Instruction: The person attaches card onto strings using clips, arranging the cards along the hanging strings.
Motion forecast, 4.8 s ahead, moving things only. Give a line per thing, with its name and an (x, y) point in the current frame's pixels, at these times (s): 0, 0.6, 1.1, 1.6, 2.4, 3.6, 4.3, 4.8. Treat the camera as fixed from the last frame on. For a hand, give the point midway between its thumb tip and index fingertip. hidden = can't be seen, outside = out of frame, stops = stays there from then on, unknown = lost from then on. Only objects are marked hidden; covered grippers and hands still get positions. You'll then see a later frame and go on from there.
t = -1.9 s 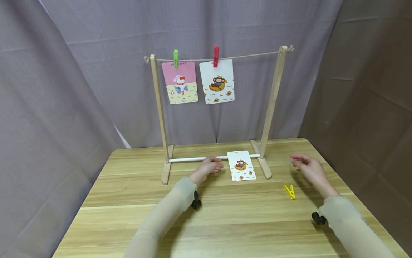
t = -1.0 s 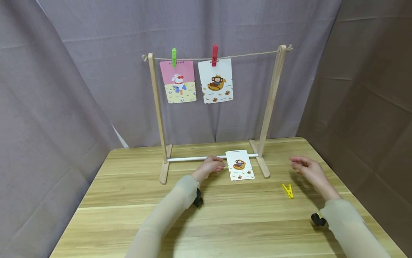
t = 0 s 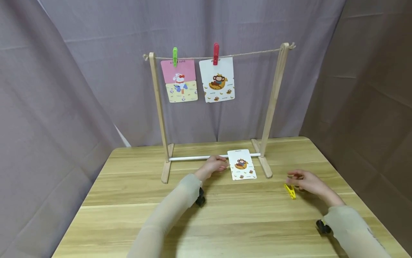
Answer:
right hand: (293, 176) (290, 180) (293, 182) (298, 186) (296, 189) (293, 187) (295, 184) (297, 180)

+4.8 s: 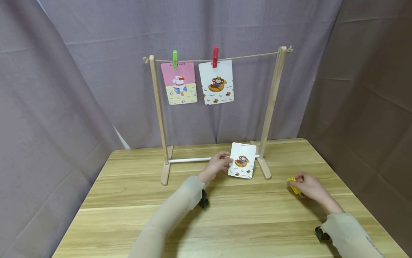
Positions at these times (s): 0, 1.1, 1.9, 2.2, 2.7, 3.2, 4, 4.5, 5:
white monkey card: (242, 161) (245, 134) (256, 115) (259, 108) (258, 100) (260, 93) (260, 85) stops
yellow clothespin: (294, 186) (293, 186) (293, 186) (292, 187) (293, 186) (293, 186) (296, 185) (300, 177) (312, 148)
left hand: (239, 158) (241, 132) (250, 113) (251, 108) (251, 100) (251, 93) (252, 85) (251, 82) (250, 82)
right hand: (296, 181) (298, 182) (298, 182) (297, 182) (298, 181) (298, 181) (302, 181) (306, 173) (318, 144)

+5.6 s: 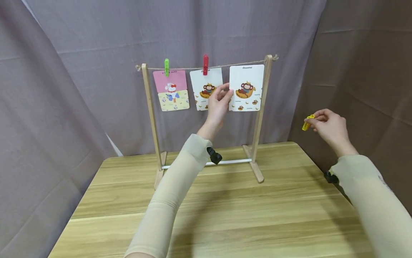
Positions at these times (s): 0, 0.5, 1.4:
yellow clothespin: (308, 123) (323, 89) (327, 35)
right hand: (315, 118) (331, 86) (339, 31)

